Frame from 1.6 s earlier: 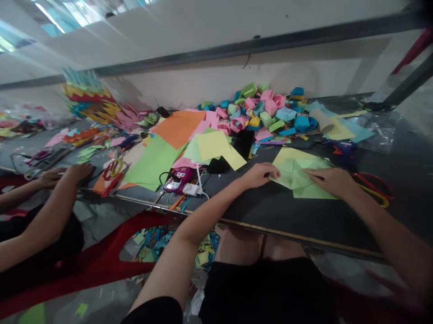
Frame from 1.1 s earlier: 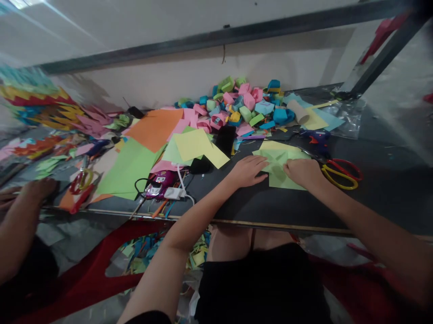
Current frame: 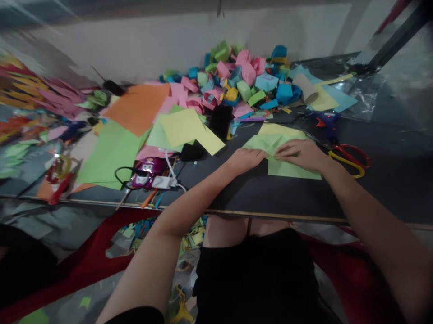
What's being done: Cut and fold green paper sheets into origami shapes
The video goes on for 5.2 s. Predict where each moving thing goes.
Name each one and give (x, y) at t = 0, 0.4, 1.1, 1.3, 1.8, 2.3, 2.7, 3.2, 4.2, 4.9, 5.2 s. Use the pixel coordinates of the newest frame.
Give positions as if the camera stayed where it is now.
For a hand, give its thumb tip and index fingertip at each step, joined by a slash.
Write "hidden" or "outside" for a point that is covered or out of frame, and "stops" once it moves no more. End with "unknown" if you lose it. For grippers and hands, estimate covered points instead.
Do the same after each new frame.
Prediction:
left hand: (260, 156)/(262, 157) (263, 147)/(259, 152) (267, 156)/(268, 156) (265, 148)/(261, 152) (265, 157)/(267, 151) (265, 152)/(265, 154) (262, 146)/(256, 153) (260, 146)/(254, 152) (266, 167)/(264, 148) (263, 167)/(263, 146) (260, 161)/(262, 146)
right hand: (278, 157)/(274, 159) (279, 147)/(281, 150) (278, 156)/(274, 157) (279, 147)/(278, 150) (278, 154)/(275, 147) (279, 150)/(274, 151) (274, 143)/(282, 148) (277, 143)/(283, 147) (280, 142)/(286, 138) (270, 164)/(270, 146) (279, 164)/(279, 146)

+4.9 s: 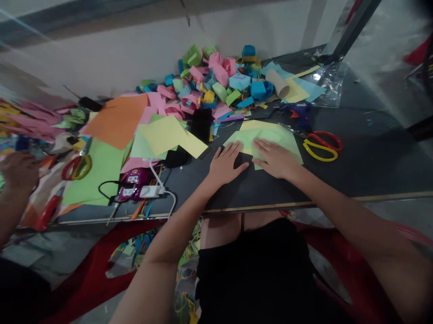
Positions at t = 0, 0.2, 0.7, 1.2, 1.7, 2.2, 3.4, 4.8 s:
folded light green origami paper: (252, 142) (254, 143) (253, 145) (249, 149) (247, 146) stops
flat light green paper sheet: (279, 150) (279, 150) (275, 153) (272, 161) stops
pale yellow paper sheet: (260, 126) (260, 126) (269, 127) (261, 129) stops
left hand: (247, 163)/(244, 144) (243, 158)/(244, 144) (243, 147)/(247, 137) (243, 149)/(244, 151) (243, 156)/(245, 154) (237, 151)/(238, 157) (242, 168)/(236, 151) (255, 165)/(243, 145)
right hand: (252, 160)/(252, 142) (261, 158)/(260, 142) (233, 176)/(237, 168) (249, 159)/(246, 156) (250, 148)/(249, 151) (250, 142)/(255, 144) (252, 144)/(240, 140) (249, 155)/(242, 139)

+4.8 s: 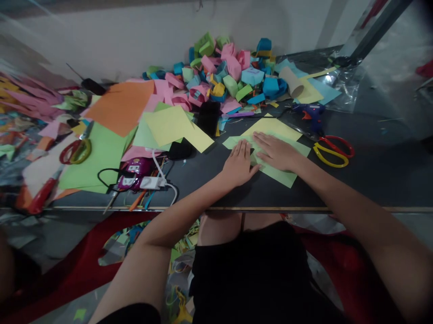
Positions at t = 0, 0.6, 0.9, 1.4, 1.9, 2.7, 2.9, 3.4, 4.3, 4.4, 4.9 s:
folded light green origami paper: (252, 144) (252, 143) (256, 144) (254, 140) (257, 140) (253, 139) (252, 140) (251, 136) (252, 137) (254, 135) (257, 132)
flat light green paper sheet: (281, 163) (281, 163) (281, 163) (285, 153) (282, 158) stops
left hand: (261, 164)/(250, 143) (257, 149)/(252, 131) (252, 152)/(244, 134) (255, 149)/(241, 134) (251, 150)/(257, 139) (244, 148)/(248, 141) (245, 144)/(249, 141) (242, 131)/(240, 135) (254, 157)/(247, 134) (251, 155)/(245, 134) (251, 134)/(249, 136)
right hand: (256, 154)/(249, 136) (252, 162)/(250, 135) (261, 158)/(261, 132) (263, 146)/(255, 131) (261, 142)/(257, 137) (264, 140)/(256, 142) (257, 142)/(252, 143) (258, 128)/(255, 131) (256, 148)/(248, 131) (266, 142)/(258, 129) (260, 134)/(261, 135)

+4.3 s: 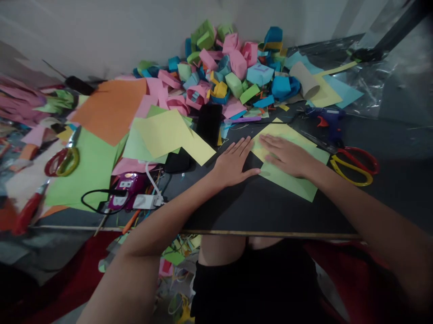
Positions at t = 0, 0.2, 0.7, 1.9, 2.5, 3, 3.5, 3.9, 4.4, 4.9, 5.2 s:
folded light green origami paper: (259, 146) (261, 144) (264, 140) (261, 128) (260, 131) (250, 118) (263, 120) (287, 130) (275, 146) (284, 144) (284, 139)
left hand: (262, 171)/(253, 142) (258, 168)/(251, 142) (258, 142)/(255, 143) unknown
right hand: (264, 158)/(255, 139) (275, 152)/(266, 136) (267, 143)/(268, 142) (260, 144)/(261, 149) (256, 145)/(256, 150) (256, 158)/(261, 163) (269, 143)/(267, 132) (286, 137)/(278, 143) (289, 133)/(285, 144) (311, 114)/(300, 141) (311, 110)/(299, 135)

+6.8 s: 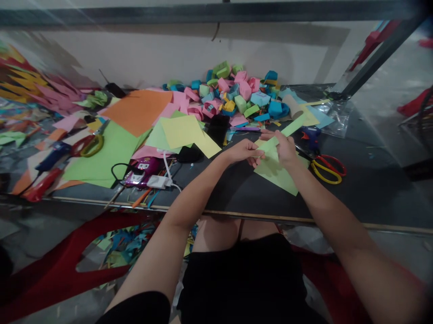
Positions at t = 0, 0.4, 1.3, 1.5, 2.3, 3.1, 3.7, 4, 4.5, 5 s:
folded light green origami paper: (282, 136) (281, 138) (266, 134) (268, 132) (262, 145) (255, 159) (255, 159) (259, 157) (256, 169) (254, 156)
left hand: (270, 154)/(264, 159) (268, 156)/(263, 160) (267, 148)/(262, 155) (266, 148)/(260, 158) (251, 134)/(257, 125) (247, 148)/(255, 148) (245, 150)/(252, 152) (247, 154)/(251, 156) (251, 163)/(251, 167) (248, 164)/(247, 163)
right hand: (273, 128)/(262, 139) (286, 120)/(274, 133) (266, 137)/(263, 140) (269, 138)/(263, 137) (262, 139)/(264, 138) (263, 159)/(256, 157) (264, 159)/(255, 159) (267, 156)/(262, 159) (261, 171)/(259, 173) (264, 158)/(256, 162)

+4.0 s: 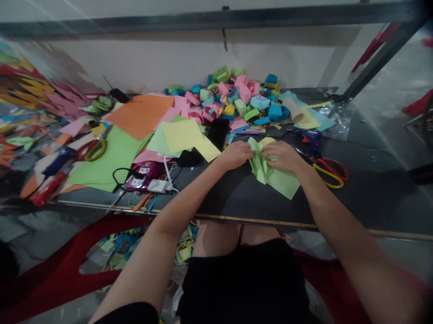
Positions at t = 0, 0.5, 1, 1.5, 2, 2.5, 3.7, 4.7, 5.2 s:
folded light green origami paper: (259, 160) (257, 173) (254, 159) (253, 160) (258, 147) (253, 159) (255, 168) (256, 168) (257, 164)
left hand: (247, 157)/(252, 159) (251, 166)/(251, 171) (249, 167)/(248, 166) (252, 169)/(248, 164) (252, 163)/(250, 167) (244, 173)/(245, 174) (253, 181)/(243, 179) (247, 179)/(246, 182) (247, 176)/(246, 180)
right hand: (267, 159)/(263, 162) (261, 175)/(260, 176) (264, 161)/(257, 165) (257, 168)/(254, 170) (260, 161)/(260, 166) (261, 173)/(256, 171) (258, 179)/(259, 176) stops

